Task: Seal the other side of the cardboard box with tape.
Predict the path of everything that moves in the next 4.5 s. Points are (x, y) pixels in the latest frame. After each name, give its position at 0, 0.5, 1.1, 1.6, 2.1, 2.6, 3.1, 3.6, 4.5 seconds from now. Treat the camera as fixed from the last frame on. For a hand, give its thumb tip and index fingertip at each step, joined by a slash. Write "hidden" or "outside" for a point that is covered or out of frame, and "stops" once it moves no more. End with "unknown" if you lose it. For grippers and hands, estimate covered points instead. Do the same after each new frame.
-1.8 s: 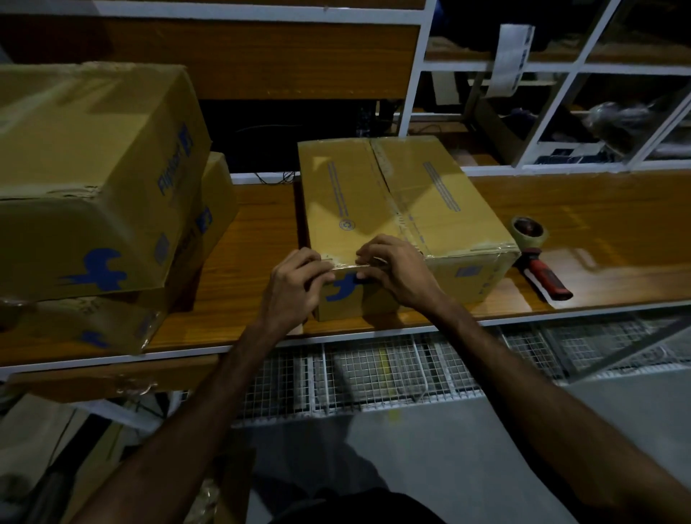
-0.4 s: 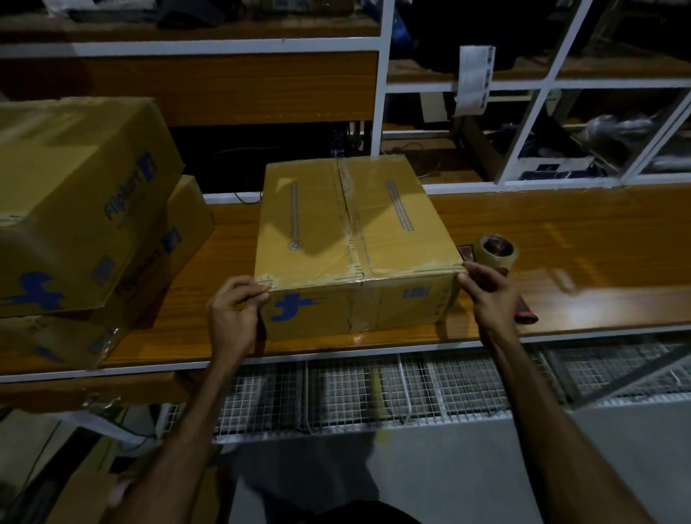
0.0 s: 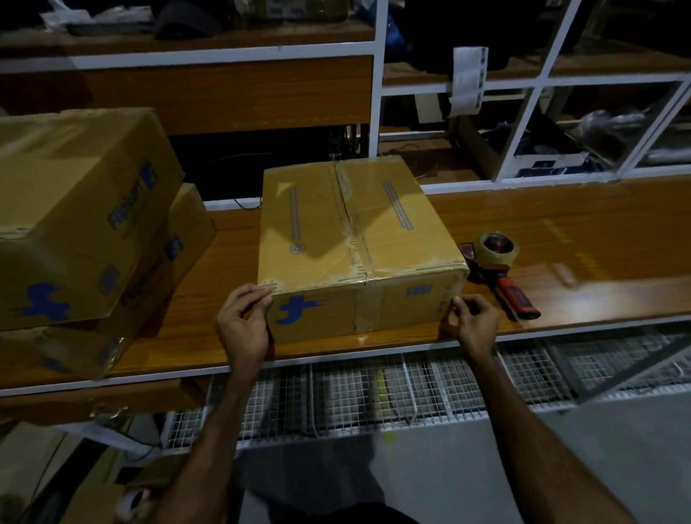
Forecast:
cardboard box with printed stripes on top: (356, 240) (353, 237) (358, 236) (356, 233) (352, 240) (343, 262) (352, 267) (347, 250) (362, 272)
left hand: (268, 299)/(267, 284) (262, 326)/(262, 313) (354, 295)/(357, 269) (361, 223)/(352, 207) (353, 173)/(341, 161) (336, 164)/(335, 172) (292, 163)/(281, 179) (275, 228)/(255, 210) (253, 333)/(261, 327)
right hand: (456, 300)/(455, 303) (410, 280)/(413, 266) (368, 297)/(370, 269) (360, 252)/(373, 264) (347, 240)/(369, 256) (336, 181)/(339, 172) (364, 160)/(375, 165) (412, 213)/(412, 202) (474, 300)/(461, 289)

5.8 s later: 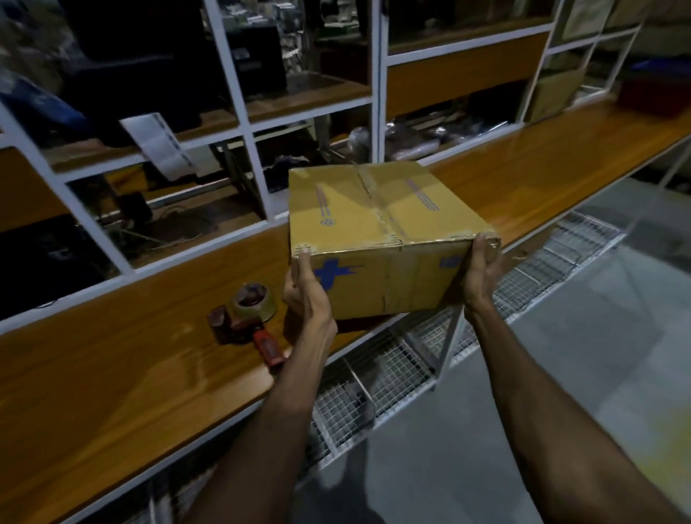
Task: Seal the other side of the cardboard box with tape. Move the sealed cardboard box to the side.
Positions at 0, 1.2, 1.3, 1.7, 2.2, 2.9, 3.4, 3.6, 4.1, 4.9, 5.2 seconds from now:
cardboard box with printed stripes on top: (383, 229) (244, 261) stops
left hand: (306, 253)/(310, 260) (273, 396)/(266, 386) (226, 453)/(219, 445) outside outside unknown
right hand: (483, 232)/(491, 244) (359, 345)/(357, 343) (319, 380)/(317, 379) outside outside outside outside outside outside outside/(52, 437) (103, 380)/(133, 355)

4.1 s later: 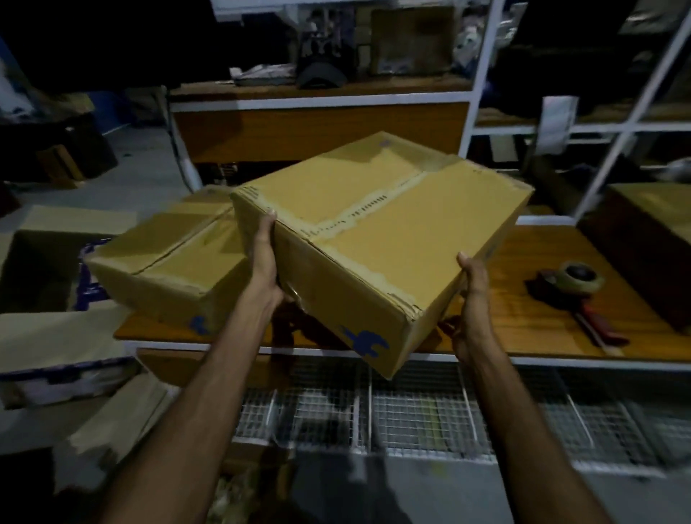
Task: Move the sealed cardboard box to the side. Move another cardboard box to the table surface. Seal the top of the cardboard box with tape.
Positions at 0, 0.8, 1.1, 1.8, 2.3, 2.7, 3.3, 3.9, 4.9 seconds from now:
cardboard box with plain top: (378, 238) (461, 273) (466, 271) (480, 251) (462, 238) (491, 228) stops
red tape dispenser: (573, 296) (573, 296) (573, 296) (573, 296) (571, 289) (568, 287) (553, 210) (460, 186) (465, 177)
left hand: (279, 210)/(302, 229) (354, 297)/(348, 292) (354, 295)/(348, 288) (377, 255)/(367, 237) (433, 253)/(424, 242) (436, 250)/(423, 239) (398, 240)/(381, 233) (405, 252)/(386, 238) (433, 231)/(440, 231)
right hand: (463, 256)/(465, 255) (461, 303)/(497, 294) (517, 277)/(523, 271) (555, 284)/(558, 279) (560, 316)/(573, 294) (567, 306)/(573, 292) (557, 238)/(558, 218) (475, 220)/(473, 198) (475, 216)/(473, 195)

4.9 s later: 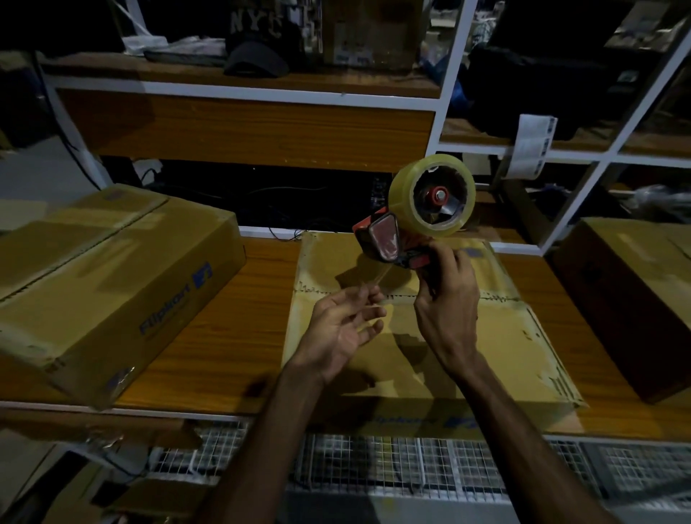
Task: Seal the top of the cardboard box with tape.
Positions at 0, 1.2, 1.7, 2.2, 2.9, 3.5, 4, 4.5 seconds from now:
cardboard box with plain top: (416, 330) (416, 330) (416, 330) (416, 330) (416, 330) (343, 311) (392, 329) (472, 346)
red tape dispenser: (419, 216) (381, 225) (344, 220) (341, 244) (346, 259) (346, 260) (333, 260) (343, 258)
left hand: (370, 294)/(379, 292) (342, 285)/(342, 289) (288, 271)/(286, 272) (270, 287)/(267, 290) (293, 302)/(287, 311) (303, 288)/(299, 277) (296, 303)/(299, 312) (296, 303)/(298, 287)
right hand: (426, 272)/(425, 245) (404, 274)/(412, 242) (366, 266)/(377, 235) (350, 278)/(373, 254) (355, 291)/(371, 262) (361, 290)/(367, 261) (364, 283)/(365, 250) (388, 285)/(380, 254)

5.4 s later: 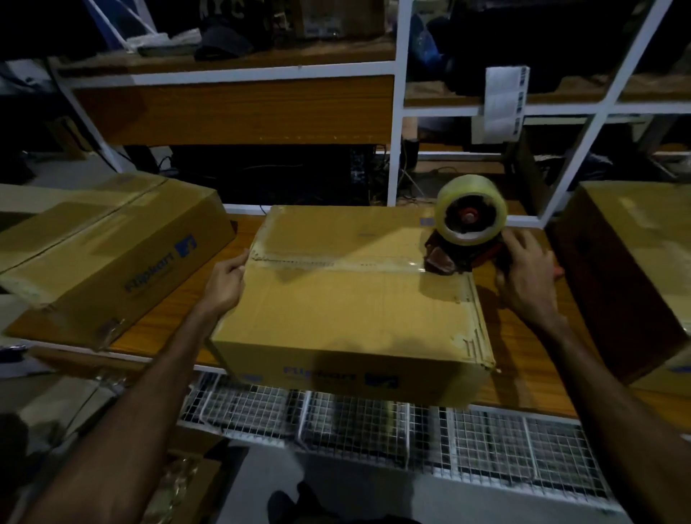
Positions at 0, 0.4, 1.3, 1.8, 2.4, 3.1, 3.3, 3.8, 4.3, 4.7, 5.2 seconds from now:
cardboard box with plain top: (356, 297) (354, 294) (344, 292) (338, 284) (325, 276) (331, 271) stops
red tape dispenser: (466, 231) (502, 237) (504, 243) (499, 243) (523, 268) (520, 268) (521, 268) (488, 286) (479, 285) (488, 283) (517, 287)
left hand: (240, 268)/(245, 253) (242, 267)/(248, 250) (485, 302)/(437, 258) (475, 301)/(435, 257) (450, 295)/(417, 251) (434, 297)/(414, 253) stops
right hand: (499, 262)/(499, 231) (520, 274)/(525, 246) (511, 284)/(512, 268) (516, 283)/(520, 252) (557, 317)/(565, 271) (561, 316)/(567, 265) (566, 318)/(569, 267) (544, 325)/(548, 285) (515, 332)/(529, 298) (521, 332)/(534, 292) (551, 342)/(563, 295)

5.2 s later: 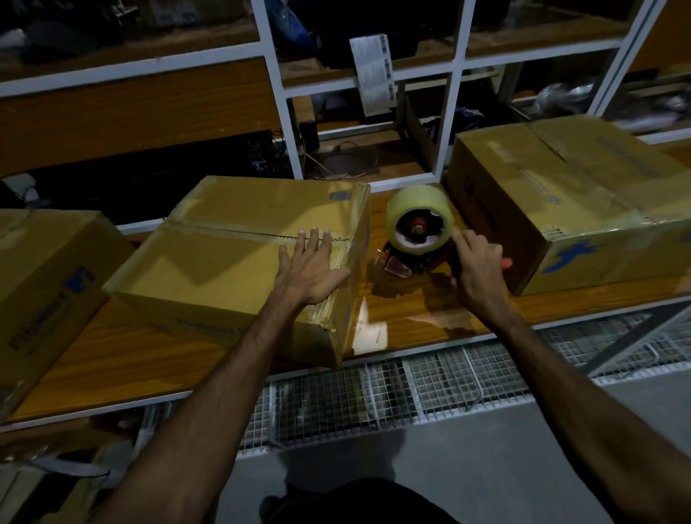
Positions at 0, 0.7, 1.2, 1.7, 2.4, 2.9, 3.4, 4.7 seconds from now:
red tape dispenser: (419, 236) (384, 235) (395, 236) (380, 237) (423, 241) (412, 249) (416, 259) (416, 259)
left hand: (348, 266)/(325, 228) (348, 265)/(325, 229) (348, 265)/(326, 230) (350, 264)/(332, 228) (349, 264)/(331, 228) (349, 265)/(332, 226) (352, 266)/(331, 225) (297, 251)/(299, 229)
right hand: (455, 275)/(455, 233) (426, 267)/(428, 231) (437, 265)/(435, 234) (425, 257)/(425, 224) (443, 276)/(453, 258) (422, 275)/(425, 267) (378, 251)/(390, 240) (331, 244)/(341, 232)

